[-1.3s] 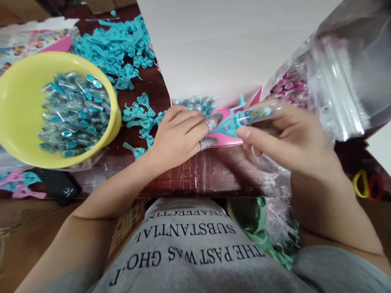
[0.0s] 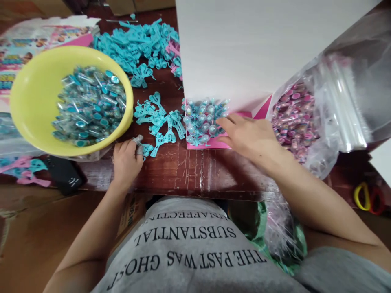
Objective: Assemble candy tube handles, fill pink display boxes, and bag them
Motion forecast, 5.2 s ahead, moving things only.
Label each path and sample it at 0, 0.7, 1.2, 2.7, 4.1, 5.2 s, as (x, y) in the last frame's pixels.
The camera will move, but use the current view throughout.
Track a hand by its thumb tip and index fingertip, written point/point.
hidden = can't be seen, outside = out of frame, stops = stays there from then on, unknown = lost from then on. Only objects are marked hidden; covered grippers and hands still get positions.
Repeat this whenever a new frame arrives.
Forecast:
blue plastic handle: (146, 150) (137, 155) (95, 177) (91, 182) (251, 146) hidden
blue-capped candy tube: hidden hidden hidden (106, 164) (261, 141) hidden
left hand: (141, 148)/(143, 139) (134, 158)/(140, 143) (110, 175)/(115, 170) (111, 176)/(117, 173) (206, 148)/(196, 118) unknown
right hand: (221, 133)/(220, 126) (133, 133)/(138, 126) (110, 125)/(105, 121) (83, 143)/(71, 137) (244, 148)/(240, 141) (269, 142)/(270, 131)

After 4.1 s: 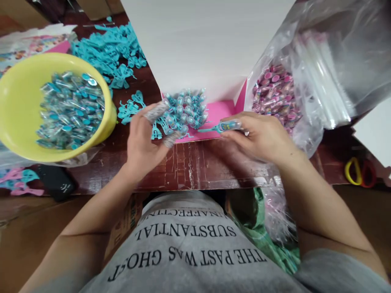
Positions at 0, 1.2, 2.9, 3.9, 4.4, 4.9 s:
pink-capped candy tube: hidden hidden hidden hidden (242, 151) (203, 162)
right hand: (217, 133)/(215, 129) (242, 126)/(243, 115) (270, 135)/(265, 130) (254, 128)/(250, 121) (233, 154)/(237, 147) (201, 166)/(199, 158)

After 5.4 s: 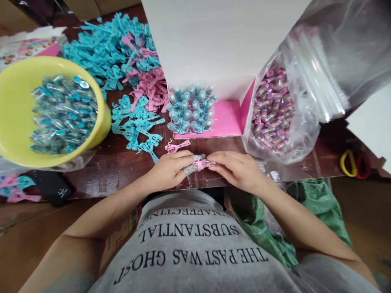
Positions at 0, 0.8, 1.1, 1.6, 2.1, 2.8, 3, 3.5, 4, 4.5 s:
pink plastic handle: (200, 164) (212, 161) (204, 154) (206, 158) (207, 161) (248, 83) (231, 84) (216, 94) hidden hidden
pink-capped candy tube: (210, 164) (223, 160) (212, 145) (214, 146) (221, 154) (277, 60) (245, 70) (218, 83) (211, 86) hidden
pink-capped candy tube: hidden hidden hidden (222, 161) (219, 164) (276, 73) (248, 81) hidden hidden hidden
left hand: (190, 164)/(199, 166) (205, 161)/(214, 156) (213, 159)/(211, 154) (215, 165)/(213, 161) (213, 167)/(218, 153) (200, 109)/(202, 100) (207, 105)/(211, 91) (211, 104)/(214, 83) (211, 105)/(212, 79) (208, 101)/(212, 90)
right hand: (211, 167)/(203, 160) (244, 151)/(239, 147) (269, 133)/(271, 131) (222, 166)/(217, 160) (221, 161)/(223, 170) (263, 74)/(258, 83) (235, 85)/(235, 81) (220, 85)/(221, 91) (214, 92)/(215, 91) (221, 87)/(219, 84)

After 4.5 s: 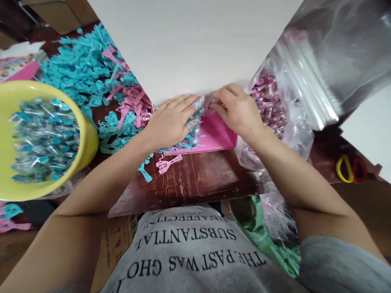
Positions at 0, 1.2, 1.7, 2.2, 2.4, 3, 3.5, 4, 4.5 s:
pink plastic handle: (167, 164) (185, 173) (199, 186) (202, 183) (205, 182) (201, 173) (207, 175) (203, 173) (200, 184)
pink-capped candy tube: hidden (219, 174) (211, 183) (213, 184) (215, 186) (209, 164) (217, 165) (216, 167) (212, 177)
pink-capped candy tube: hidden hidden hidden hidden hidden (269, 139) (228, 183) (224, 180) (216, 195)
left hand: (196, 120)/(199, 106) (189, 190)/(185, 182) (191, 192)/(198, 190) (196, 185)/(203, 183) (196, 185)/(203, 178) (211, 181)/(205, 177) (219, 185)/(216, 177) (208, 181)/(203, 180) (210, 192)/(210, 187)
right hand: (209, 105)/(207, 100) (217, 179)/(213, 164) (212, 190)/(208, 179) (210, 189)/(206, 183) (211, 186)/(210, 185) (254, 139)/(252, 131) (225, 188)/(221, 178) (220, 186)/(220, 179) (217, 199)/(216, 191)

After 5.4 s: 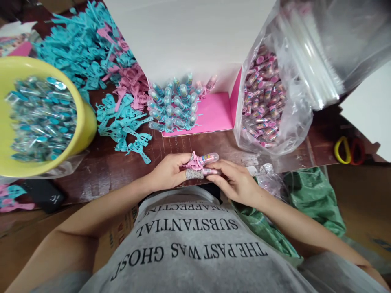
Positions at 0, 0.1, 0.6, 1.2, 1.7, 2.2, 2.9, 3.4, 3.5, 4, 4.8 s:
pink plastic handle: (195, 163) (197, 164) (243, 122) (220, 81) (217, 83) (223, 83) stops
pink plastic handle: hidden hidden hidden hidden hidden hidden hidden (177, 147) (196, 152) (207, 156) (212, 152)
pink-capped candy tube: (210, 158) (212, 161) (276, 112) (225, 71) (218, 74) hidden hidden hidden hidden hidden hidden
left hand: (202, 172)/(197, 170) (200, 171)/(193, 170) (213, 149)/(216, 119) (190, 94)/(195, 84) (192, 95)/(197, 82) (138, 34)/(141, 26) (133, 88)/(100, 52) (178, 157)/(185, 145) (192, 157)/(198, 142) (209, 155)/(209, 155) (204, 152)/(212, 152)
right hand: (209, 176)/(205, 168) (209, 176)/(204, 170) (256, 122)/(248, 120) (226, 79)/(225, 80) (223, 76)/(222, 77) (230, 87)/(226, 72) (275, 111)/(273, 105) (262, 117)/(259, 107) (255, 123)/(249, 112) (244, 125)/(241, 120) (218, 150)/(218, 155)

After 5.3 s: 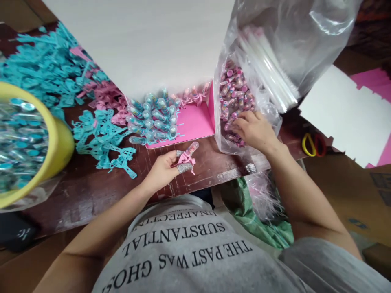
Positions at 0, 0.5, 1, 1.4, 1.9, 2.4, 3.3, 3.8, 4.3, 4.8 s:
pink plastic handle: (186, 159) (192, 163) (188, 161) (189, 163) (175, 152) (205, 96) (180, 104) hidden hidden hidden
pink plastic handle: hidden hidden hidden hidden hidden hidden hidden hidden (105, 120) (150, 166)
pink-capped candy tube: (192, 148) (200, 149) (196, 148) (203, 155) (186, 136) (222, 89) (179, 97) hidden hidden hidden
pink-capped candy tube: hidden (201, 165) (202, 162) (203, 164) (197, 152) (225, 97) hidden hidden hidden hidden
left hand: (194, 165)/(190, 160) (201, 168)/(197, 164) (197, 168)/(195, 162) (191, 167)/(193, 161) (186, 156)/(179, 136) (182, 126)/(183, 117) (162, 119)/(174, 111) unknown
right hand: (236, 126)/(234, 123) (208, 166)/(198, 158) (206, 166)/(200, 157) (204, 164)/(205, 168) (204, 162)/(191, 114) (206, 103)/(201, 96) (181, 102)/(183, 99) (211, 97)/(210, 79) (224, 123)/(228, 123) (219, 144)/(214, 132)

